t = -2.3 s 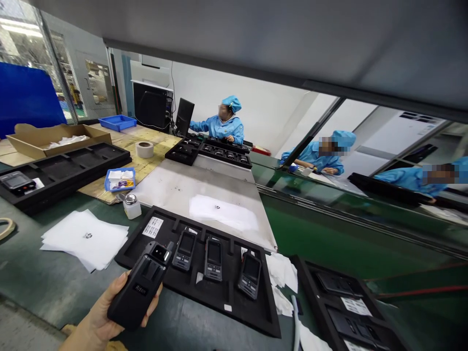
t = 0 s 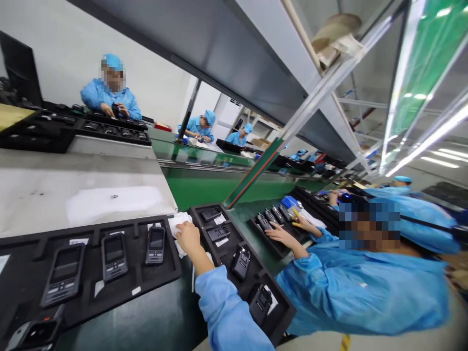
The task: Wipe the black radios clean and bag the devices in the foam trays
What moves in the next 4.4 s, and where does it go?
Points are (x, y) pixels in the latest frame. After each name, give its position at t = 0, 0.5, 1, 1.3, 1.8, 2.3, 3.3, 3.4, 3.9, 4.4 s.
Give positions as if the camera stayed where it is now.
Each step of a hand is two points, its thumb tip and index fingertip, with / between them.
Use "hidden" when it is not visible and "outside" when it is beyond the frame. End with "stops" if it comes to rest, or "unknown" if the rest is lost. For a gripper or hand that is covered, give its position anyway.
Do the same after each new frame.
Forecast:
black handheld radio: hidden hidden outside (34, 334) (35, 344) outside outside outside outside outside
white wiping cloth: (179, 225) (174, 230) (101, 291) (35, 348) outside outside outside outside outside outside
right hand: (176, 232)/(175, 228) (177, 231)/(175, 232) (125, 277)/(119, 273) (88, 327)/(67, 316) (78, 331)/(82, 332) (90, 335)/(88, 327) (90, 340)/(96, 334) (100, 330)/(105, 324) outside/(68, 350) (98, 315)/(102, 313)

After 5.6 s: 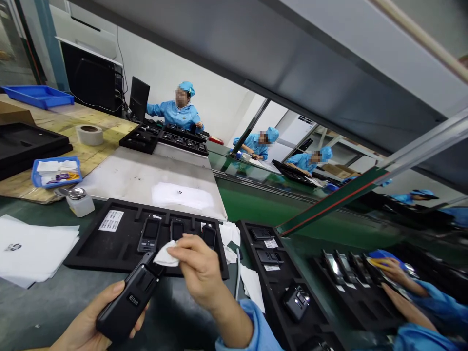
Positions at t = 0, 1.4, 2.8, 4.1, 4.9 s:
black handheld radio: (132, 298) (126, 276) (145, 275) (157, 278) (147, 294)
white wiping cloth: (167, 255) (173, 284) (228, 264) (229, 232) (228, 235)
left hand: (130, 281)/(144, 291) (118, 268)/(135, 272) (137, 259)/(154, 266) (157, 291)/(150, 251) (98, 279)/(110, 263)
right hand: (182, 255)/(164, 253) (181, 289)/(170, 278) (232, 263)/(230, 257) (224, 238)/(224, 228) (160, 317)/(156, 275)

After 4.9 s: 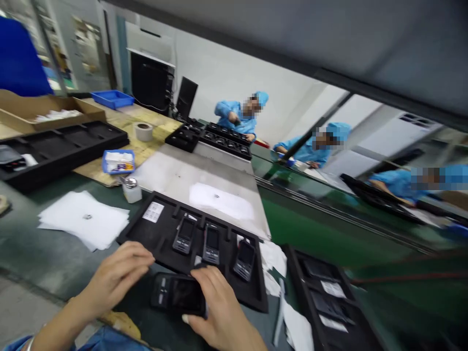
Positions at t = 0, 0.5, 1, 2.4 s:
black handheld radio: (178, 293) hidden hidden (150, 316)
translucent white bag: (85, 218) (84, 223) (95, 261) (110, 285)
left hand: (140, 265)/(150, 253) (116, 225)/(110, 226) (112, 273)/(112, 282) (127, 276)/(141, 272)

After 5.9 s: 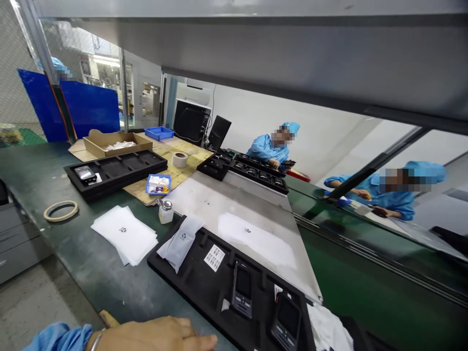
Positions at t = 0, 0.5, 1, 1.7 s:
translucent white bag: (124, 232) (124, 230) (130, 279) (153, 298)

